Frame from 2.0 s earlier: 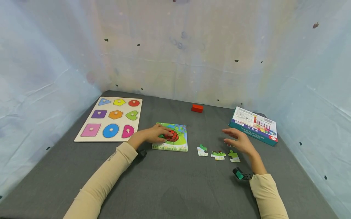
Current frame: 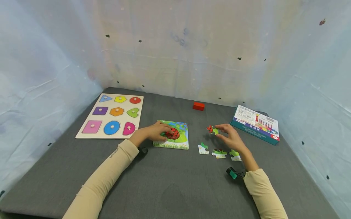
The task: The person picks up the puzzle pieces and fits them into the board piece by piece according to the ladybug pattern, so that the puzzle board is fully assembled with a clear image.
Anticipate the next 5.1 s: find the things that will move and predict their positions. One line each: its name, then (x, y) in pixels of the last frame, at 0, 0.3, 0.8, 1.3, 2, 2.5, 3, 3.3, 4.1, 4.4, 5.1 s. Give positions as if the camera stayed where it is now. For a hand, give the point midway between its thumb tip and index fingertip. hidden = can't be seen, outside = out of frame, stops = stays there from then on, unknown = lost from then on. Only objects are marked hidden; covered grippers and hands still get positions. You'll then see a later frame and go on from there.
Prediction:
red and green ladybug puzzle piece: (213, 130) (197, 129) (181, 133) (181, 135) (181, 136) (180, 137) (180, 136) hidden hidden hidden (182, 134)
right hand: (214, 132) (199, 130) (183, 134) (181, 136) (180, 136) (176, 141) (175, 143) (174, 143) (176, 142) (176, 142) (192, 138)

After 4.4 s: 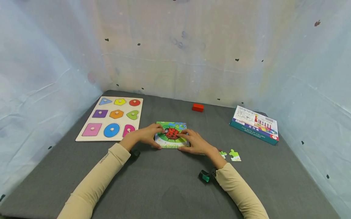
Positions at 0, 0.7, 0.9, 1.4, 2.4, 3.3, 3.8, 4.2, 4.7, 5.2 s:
white and dark green corner puzzle piece: (202, 152) (202, 152) (202, 152) (203, 149) (190, 144) (164, 138) (162, 139) stops
right hand: (175, 143) (191, 139) (197, 142) (202, 149) (188, 144) (163, 140) (160, 141) stops

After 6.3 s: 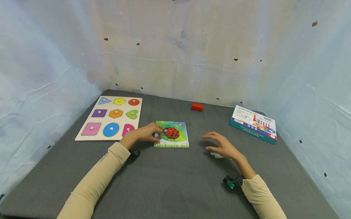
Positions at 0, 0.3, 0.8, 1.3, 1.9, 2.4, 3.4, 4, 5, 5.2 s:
green and white edge puzzle piece with ladybug legs: (217, 155) (217, 155) (218, 153) (217, 153) (203, 148) (185, 142) (170, 141) stops
left hand: (157, 141) (158, 141) (157, 142) (158, 141) (158, 141) (158, 141) (160, 141) (162, 141) (167, 144) (167, 143)
right hand: (202, 144) (212, 149) (215, 154) (215, 155) (202, 149) (183, 143) (168, 142) stops

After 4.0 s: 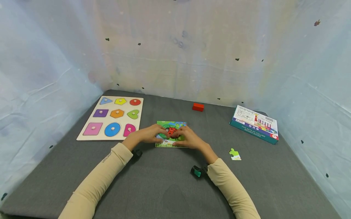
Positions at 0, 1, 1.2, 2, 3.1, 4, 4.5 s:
left hand: (163, 141) (168, 144) (168, 143) (168, 144) (168, 144) (171, 145) (174, 140)
right hand: (170, 142) (170, 142) (171, 142) (201, 138) (237, 154) (233, 156) (230, 153)

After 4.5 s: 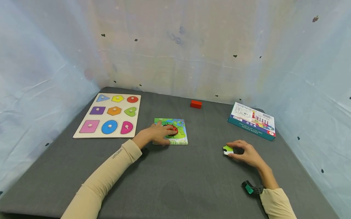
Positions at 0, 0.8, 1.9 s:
lime green and white corner puzzle piece: (228, 150) (187, 137) (181, 139)
right hand: (227, 151) (185, 138) (178, 140)

